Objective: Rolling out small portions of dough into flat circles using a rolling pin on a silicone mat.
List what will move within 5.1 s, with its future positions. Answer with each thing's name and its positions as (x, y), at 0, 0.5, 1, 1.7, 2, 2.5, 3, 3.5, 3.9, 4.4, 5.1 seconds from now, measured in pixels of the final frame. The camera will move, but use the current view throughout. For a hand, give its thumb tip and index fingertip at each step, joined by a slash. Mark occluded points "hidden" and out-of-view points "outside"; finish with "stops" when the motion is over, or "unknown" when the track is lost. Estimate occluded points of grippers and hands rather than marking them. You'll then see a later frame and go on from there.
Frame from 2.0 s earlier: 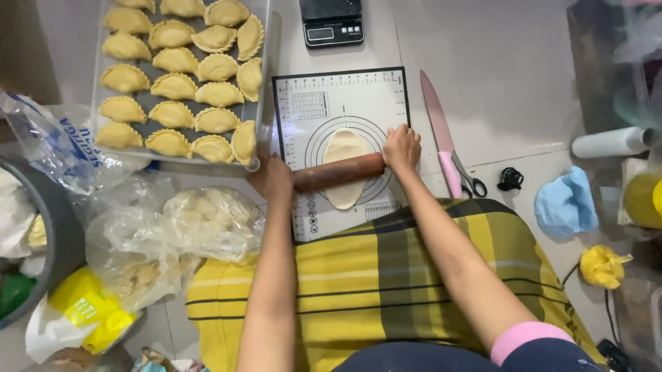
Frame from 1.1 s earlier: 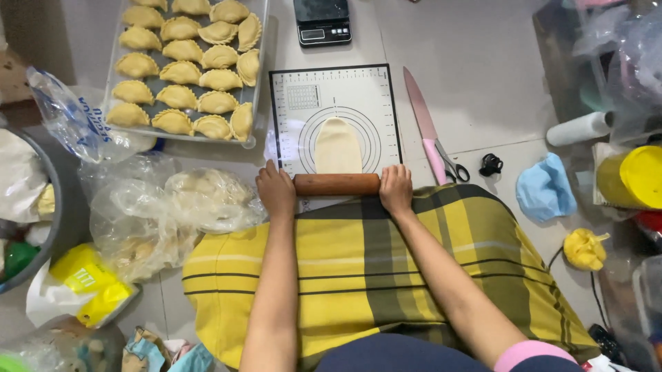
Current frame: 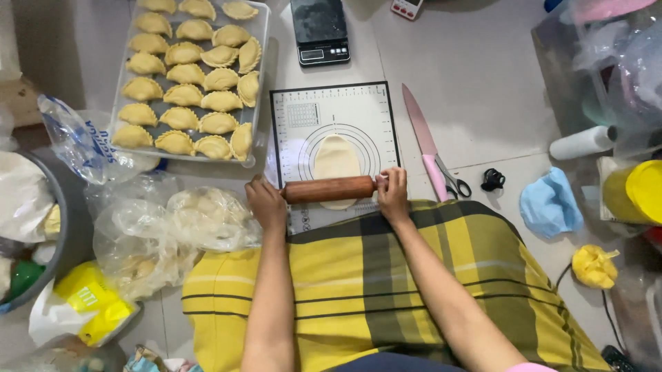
wooden rolling pin: (329, 189) (318, 150) (324, 166) (336, 139) (342, 133) (356, 126) (338, 147) (328, 134) (324, 124) (328, 159) (321, 121)
left hand: (264, 181)/(262, 177) (257, 158)/(252, 149) (265, 163)/(266, 167) (289, 92)/(292, 87) (301, 82)/(300, 71) (318, 64)/(319, 56) (295, 127)/(284, 125) (273, 131)/(273, 130) (274, 119)/(274, 119) (280, 163)/(278, 167) (264, 128)/(268, 134)
right hand: (379, 176)/(383, 177) (352, 109)/(359, 114) (371, 150)/(374, 158) (384, 148)/(384, 158) (385, 147)/(386, 153) (399, 147)/(402, 148) (367, 171)/(368, 141) (332, 106)/(341, 103) (331, 80)/(343, 76) (357, 155)/(361, 131) (367, 68)/(363, 77)

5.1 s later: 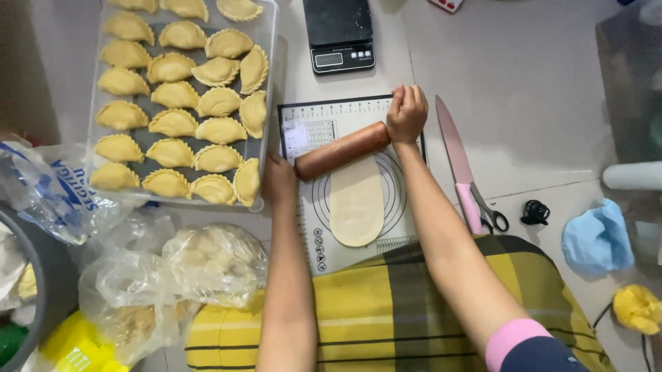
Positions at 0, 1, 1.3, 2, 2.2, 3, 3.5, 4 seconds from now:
wooden rolling pin: (342, 151) (356, 164) (358, 154) (366, 219) (366, 229) (359, 242) (357, 195) (352, 230)
left hand: (274, 158)/(278, 164) (291, 151)/(291, 157) (291, 138)/(290, 139) (306, 229)/(299, 223) (306, 244)/(299, 238) (305, 247)/(301, 239) (299, 167)/(280, 160) (285, 216)/(274, 201)
right hand: (401, 88)/(394, 98) (416, 141)/(418, 149) (417, 128)/(418, 134) (423, 210)/(426, 198) (422, 226)/(423, 212) (412, 234)/(413, 218) (409, 158)/(418, 157) (409, 219)/(415, 225)

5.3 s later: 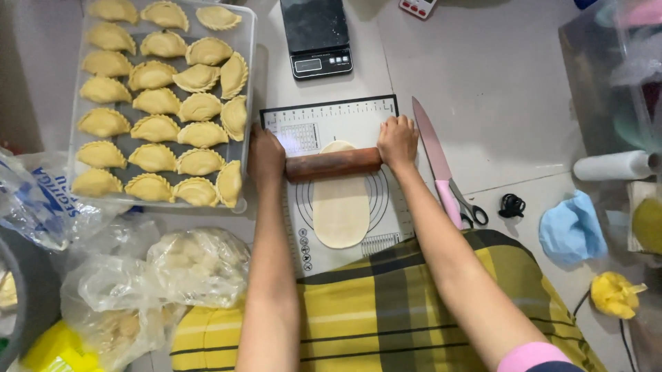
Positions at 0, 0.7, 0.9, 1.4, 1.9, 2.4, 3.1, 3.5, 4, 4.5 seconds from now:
wooden rolling pin: (333, 164) (330, 149) (331, 148) (334, 196) (337, 241) (346, 235) (392, 171) stops
left hand: (269, 131)/(262, 131) (263, 142)/(260, 127) (263, 139)/(263, 135) (270, 196)/(271, 201) (281, 248)/(273, 245) (288, 224)/(277, 204) (337, 151)/(345, 137) (359, 147)/(346, 137) (366, 188)/(349, 161) (363, 162)/(352, 139)
right hand: (382, 125)/(388, 129) (372, 101)/(379, 114) (371, 101)/(379, 112) (384, 176)/(391, 184) (388, 233)/(389, 230) (356, 251)/(359, 223) (385, 201)/(408, 188) stops

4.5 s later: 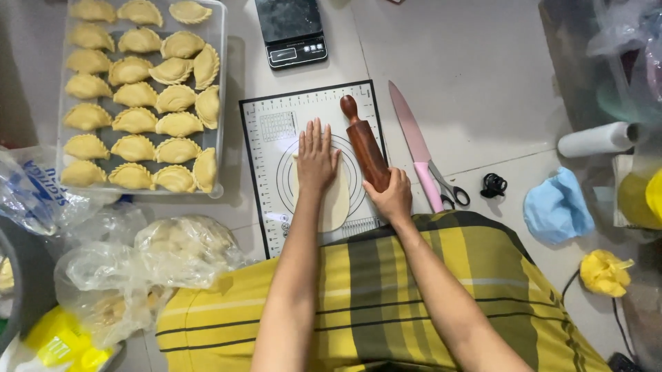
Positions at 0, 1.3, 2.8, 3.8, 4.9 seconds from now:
piece of pale dough: (325, 192) (320, 207) (324, 232) (320, 176) (329, 178)
left hand: (340, 148)/(329, 127) (348, 188)/(327, 164) (324, 250)/(330, 239) (333, 189)/(306, 170) (344, 193)/(335, 163)

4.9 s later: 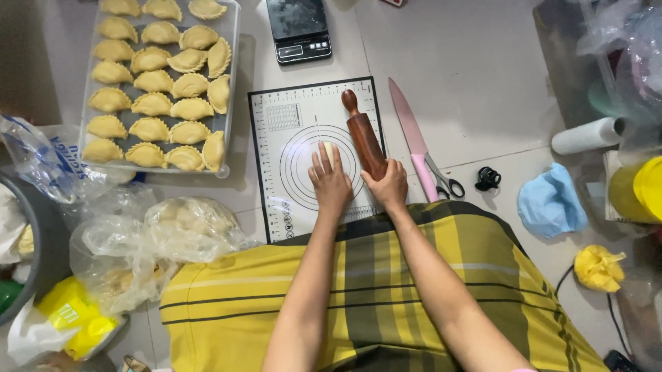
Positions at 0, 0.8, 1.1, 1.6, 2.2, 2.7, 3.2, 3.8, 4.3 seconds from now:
wooden rolling pin: (367, 148) (367, 148) (323, 190) (332, 182) (325, 163) (322, 129) (325, 160) (323, 147) (316, 116)
left hand: (344, 177)/(335, 147) (334, 170)/(305, 144) (271, 178)/(240, 173) (274, 178)/(253, 177) (264, 156)/(259, 156) (257, 104)/(249, 103) (262, 150)/(251, 141) (260, 134)/(263, 144) (254, 107)/(258, 122)
right hand: (361, 175)/(384, 164) (363, 178)/(383, 165) (344, 206)/(340, 178) (389, 167)/(390, 167) (377, 141)/(382, 151) (364, 82)/(375, 92) (374, 131)/(378, 145) (370, 114)/(377, 127) (362, 87)/(366, 102)

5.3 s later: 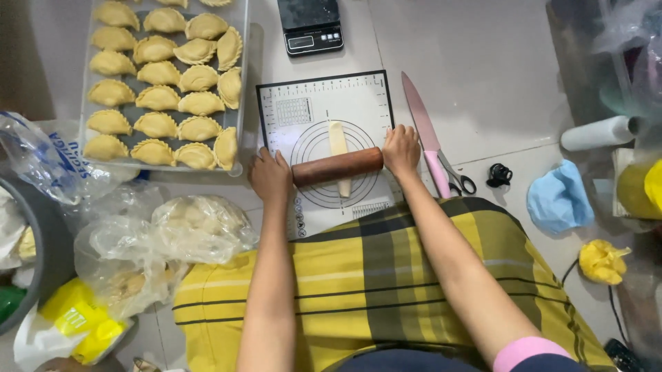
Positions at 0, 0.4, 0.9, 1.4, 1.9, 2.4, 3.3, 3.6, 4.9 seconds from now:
wooden rolling pin: (337, 166) (342, 191) (344, 215) (338, 168) (331, 138) (336, 177) (343, 222) (340, 223) (339, 219)
piece of pale dough: (340, 157) (340, 157) (340, 157) (340, 157) (340, 157) (340, 157) (340, 157) (338, 166) (329, 176)
left hand: (276, 152)/(266, 152) (283, 196)/(273, 185) (288, 219)/(287, 209) (279, 160)/(275, 158) (265, 109)/(253, 108) (280, 173)/(269, 170) (315, 204)/(300, 207) (336, 219)/(320, 199) (296, 186)/(291, 176)
right hand: (390, 130)/(395, 137) (394, 168)/(401, 172) (399, 204)/(402, 204) (389, 140)/(394, 144) (382, 94)/(386, 97) (387, 155)/(392, 139) (368, 178)/(364, 165) (331, 141)/(326, 118) (367, 169)/(370, 165)

